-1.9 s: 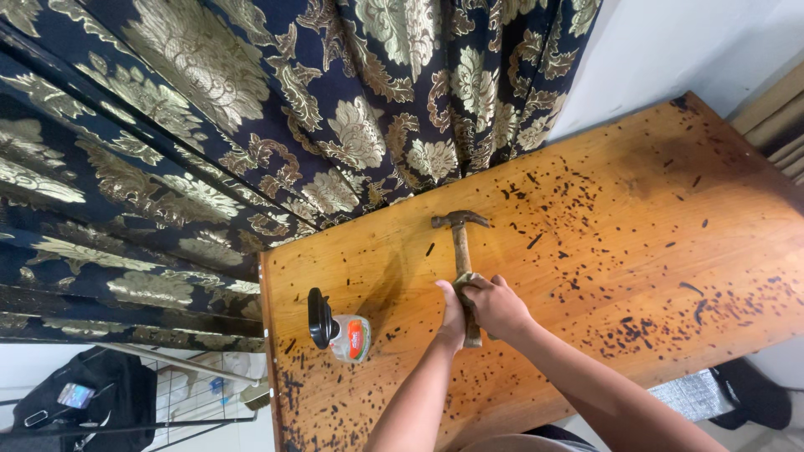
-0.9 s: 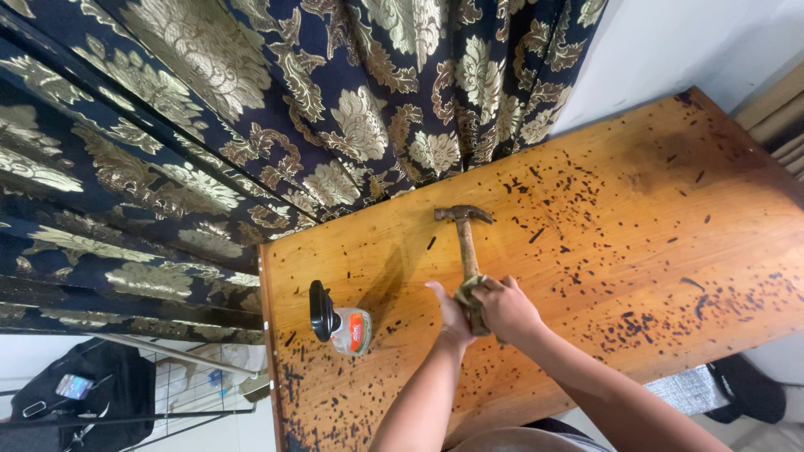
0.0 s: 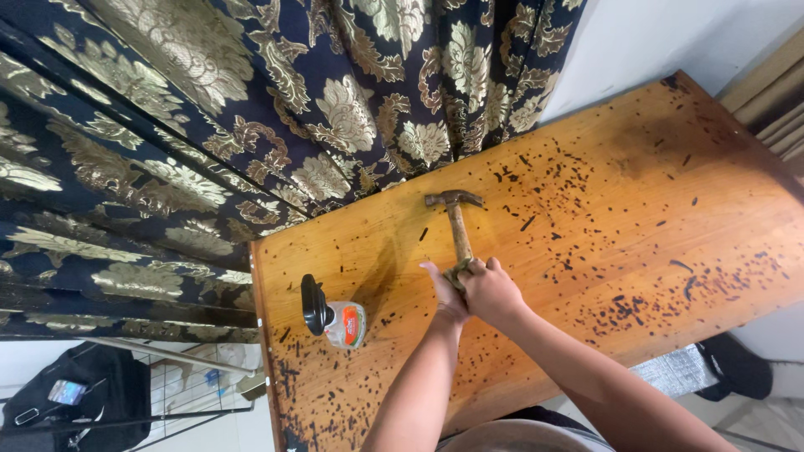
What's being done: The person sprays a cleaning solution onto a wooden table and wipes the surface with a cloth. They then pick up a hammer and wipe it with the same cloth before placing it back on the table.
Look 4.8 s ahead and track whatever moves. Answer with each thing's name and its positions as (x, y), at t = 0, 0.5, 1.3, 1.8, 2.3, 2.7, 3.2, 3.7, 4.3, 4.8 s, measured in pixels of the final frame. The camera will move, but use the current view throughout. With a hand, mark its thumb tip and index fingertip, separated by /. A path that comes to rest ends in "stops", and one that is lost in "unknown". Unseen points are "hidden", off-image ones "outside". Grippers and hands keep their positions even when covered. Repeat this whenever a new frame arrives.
claw hammer with wooden handle: (462, 246) (463, 243) (462, 245) (457, 242) (437, 235) (428, 235) (447, 244) stops
olive green cloth: (460, 275) (468, 278) (470, 293) (468, 288) (441, 292) (434, 289) (455, 214) (446, 212) (447, 215) (441, 231)
left hand: (418, 265)/(473, 262) (423, 262)/(474, 259) (445, 251)/(469, 262) (453, 252)/(470, 267) (429, 258)/(446, 262) (422, 258)/(442, 248) (437, 263)/(453, 259) stops
right hand: (471, 293)/(468, 280) (486, 295)/(477, 283) (486, 309)/(473, 292) (484, 306)/(469, 285) (457, 309)/(440, 292) (454, 300)/(439, 280) (469, 213)/(457, 199) (458, 220)/(445, 208) (461, 226)/(448, 215) (453, 240)/(442, 229)

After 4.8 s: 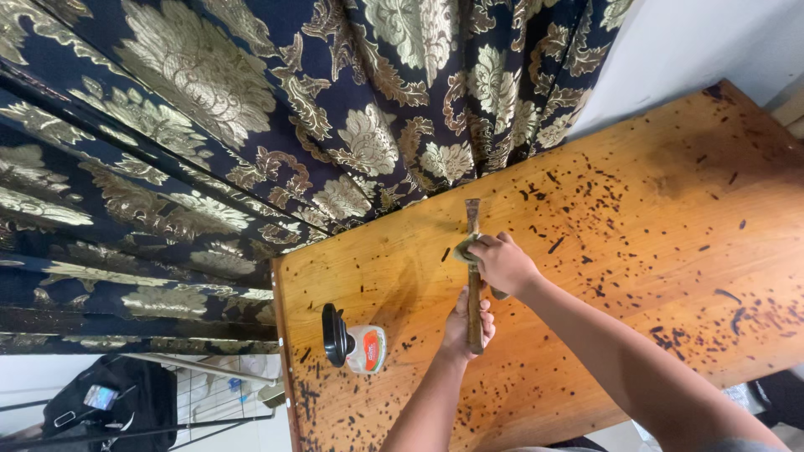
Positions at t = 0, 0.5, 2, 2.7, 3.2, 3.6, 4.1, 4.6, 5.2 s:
claw hammer with wooden handle: (474, 269) (472, 269) (476, 263) (479, 264) (477, 264) (480, 262) (474, 263) (471, 267) (457, 273)
olive green cloth: (470, 252) (466, 246) (481, 299) (480, 310) (473, 317) (478, 314) (479, 340) (482, 348) (499, 304)
left hand: (462, 287)/(484, 283) (461, 288)/(482, 285) (464, 285)/(484, 290) (472, 287)/(489, 290) (468, 283)/(487, 279) (470, 282)/(489, 277) (466, 281)/(489, 273) (462, 281)/(479, 292) (460, 291)/(468, 296)
right hand: (483, 262)/(471, 250) (486, 262)/(471, 251) (493, 294)/(480, 291) (497, 313)/(482, 310) (489, 326)/(477, 322) (491, 322)/(485, 320) (497, 347)/(483, 348) (500, 353)/(481, 352) (502, 293)/(486, 283)

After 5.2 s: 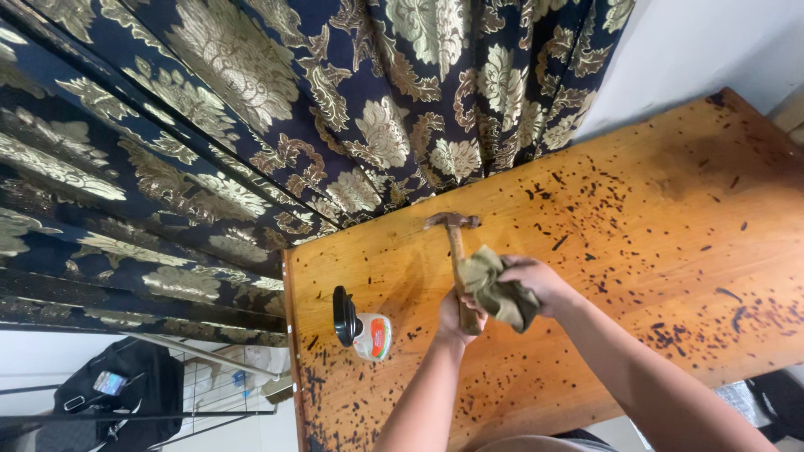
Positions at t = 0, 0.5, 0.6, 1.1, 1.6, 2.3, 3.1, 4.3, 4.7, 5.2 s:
claw hammer with wooden handle: (459, 264) (459, 266) (459, 268) (460, 275) (458, 275) (455, 278) stops
olive green cloth: (498, 289) (496, 259) (491, 256) (451, 240) (452, 240) (448, 244) (443, 248) (447, 266) stops
left hand: (461, 281)/(469, 285) (464, 284)/(467, 276) (463, 282)/(466, 280) (450, 294)/(473, 299) (447, 294)/(467, 300) (444, 297)/(462, 301) stops
right hand: (501, 278)/(486, 269) (486, 257)/(485, 245) (486, 255)/(485, 244) (445, 256)/(450, 242) (462, 258)/(451, 244) (459, 261)/(449, 245) (452, 266)/(441, 252) (454, 282)/(447, 267) (452, 284)/(440, 271) (454, 280)/(445, 264)

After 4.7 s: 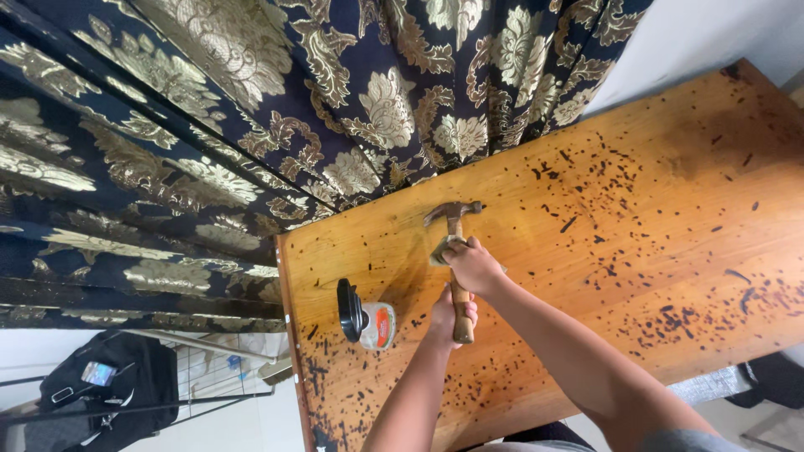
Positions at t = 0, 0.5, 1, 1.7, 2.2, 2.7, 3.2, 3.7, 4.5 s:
olive green cloth: (445, 252) (448, 249) (453, 257) (454, 267) (450, 269) (448, 255) (461, 259) (460, 276) (466, 275)
left hand: (446, 283)/(466, 289) (446, 280)/(467, 288) (445, 280)/(467, 282) (453, 279)/(472, 281) (454, 282)/(471, 281) (455, 279)/(475, 286) (456, 280)/(476, 285) (458, 281)/(475, 282) (464, 281)/(481, 282)
right hand: (458, 270)/(445, 257) (460, 266)/(450, 250) (474, 275)/(457, 257) (478, 289)/(461, 267) (468, 283)/(458, 268) (463, 269)/(456, 256) (481, 275)/(471, 260) (482, 289)/(472, 279) (484, 287)/(476, 276)

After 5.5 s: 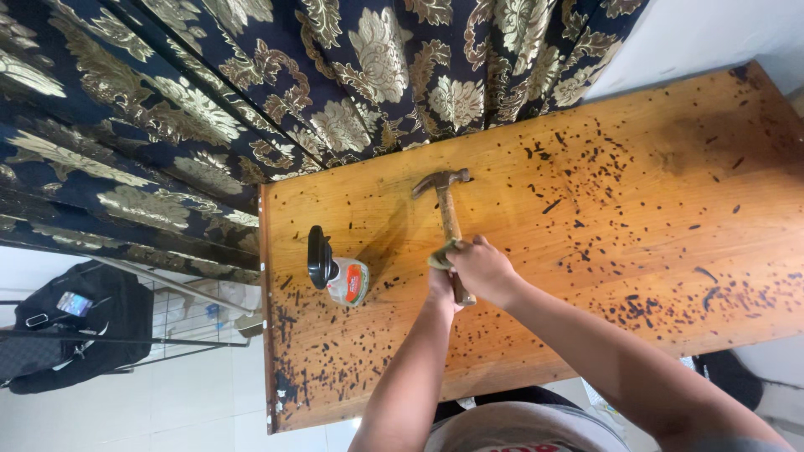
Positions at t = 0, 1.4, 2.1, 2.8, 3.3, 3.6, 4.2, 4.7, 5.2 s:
olive green cloth: (442, 259) (450, 254) (446, 253) (447, 262) (450, 266) (457, 282) (458, 281) (446, 231) (435, 229)
left hand: (443, 249)/(464, 251) (444, 254)/(459, 254) (445, 253)/(459, 248) (448, 247)/(459, 246) (449, 245)/(461, 246) (444, 248)/(462, 246) (442, 243)/(458, 245) (455, 248)/(458, 236) (464, 261)/(455, 238)
right hand: (465, 271)/(456, 263) (472, 264)/(459, 255) (471, 263)/(456, 254) (468, 269)/(458, 264) (470, 272)/(464, 270) (474, 284)/(461, 281) (471, 281)/(465, 279) (466, 240)/(451, 227) (457, 246)/(443, 234)

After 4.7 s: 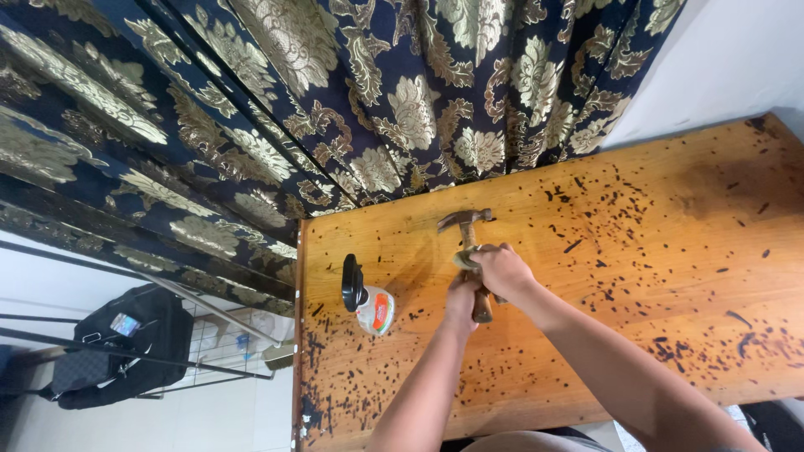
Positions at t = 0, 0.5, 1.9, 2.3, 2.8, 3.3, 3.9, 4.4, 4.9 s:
claw hammer with wooden handle: (472, 259) (470, 259) (454, 258) (451, 258) (456, 255) (469, 249) (481, 248) (476, 249) (473, 248)
olive green cloth: (469, 262) (458, 260) (466, 234) (467, 242) (471, 245) (473, 253) (478, 256) (468, 260) (461, 262)
left hand: (477, 280)/(480, 268) (486, 293)/(477, 270) (442, 271)/(454, 277) (439, 269)/(452, 276) (446, 264)/(457, 272) (456, 260)/(471, 263) (467, 261)/(481, 262) (460, 263)/(471, 266) (457, 260)/(468, 270)
right hand: (488, 271)/(473, 259) (478, 277)/(465, 266) (465, 233)/(465, 223) (470, 240)/(467, 228) (478, 247)/(471, 232) (485, 258)/(473, 243) (495, 261)/(478, 249) (485, 264)/(468, 253) (481, 270)/(465, 261)

